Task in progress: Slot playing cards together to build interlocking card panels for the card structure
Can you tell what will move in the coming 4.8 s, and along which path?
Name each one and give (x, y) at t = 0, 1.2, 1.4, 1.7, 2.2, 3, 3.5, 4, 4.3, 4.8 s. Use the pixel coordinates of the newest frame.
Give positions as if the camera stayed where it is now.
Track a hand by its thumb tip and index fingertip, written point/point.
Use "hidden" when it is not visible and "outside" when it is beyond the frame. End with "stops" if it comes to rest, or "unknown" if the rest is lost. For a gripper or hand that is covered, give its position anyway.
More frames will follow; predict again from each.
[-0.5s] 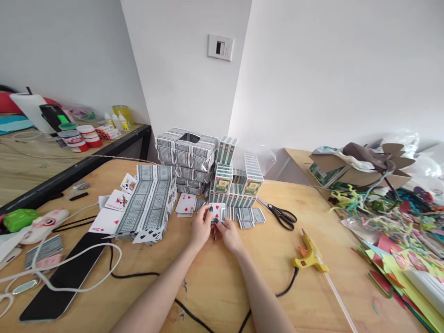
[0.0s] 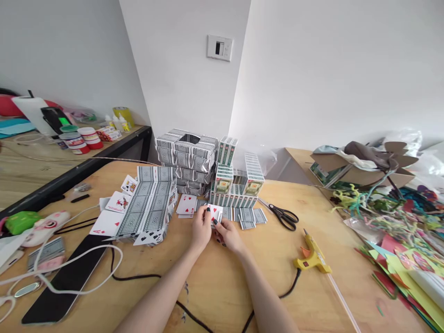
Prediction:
red hearts playing card: (216, 215) (217, 220) (217, 220) (217, 220) (217, 222) stops
left hand: (208, 212)/(211, 209) (212, 216)/(215, 212) (212, 216)/(216, 209) (211, 216)/(216, 211) (211, 218)/(215, 214) (215, 215)/(215, 217) (215, 218)/(217, 214) (217, 213)/(216, 219) (215, 214)/(216, 216) (217, 216)/(216, 221)
right hand: (215, 221)/(217, 228) (223, 217)/(222, 214) (223, 218)/(222, 214) (223, 218)/(222, 215) (223, 219)/(222, 217) (223, 221)/(224, 220) (221, 219)/(217, 227) (218, 219)/(214, 223) (216, 221)/(211, 221) (217, 220)/(212, 227)

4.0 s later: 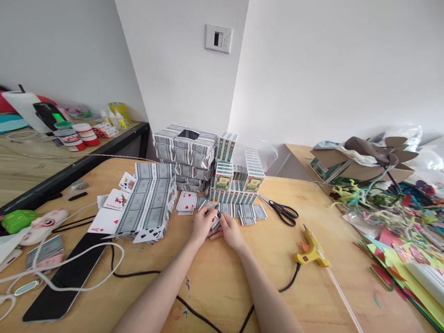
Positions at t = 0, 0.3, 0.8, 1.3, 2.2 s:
right hand: (218, 215)/(214, 219) (216, 217)/(211, 218) (217, 217)/(212, 224) (217, 219)/(210, 221) (225, 214)/(223, 214)

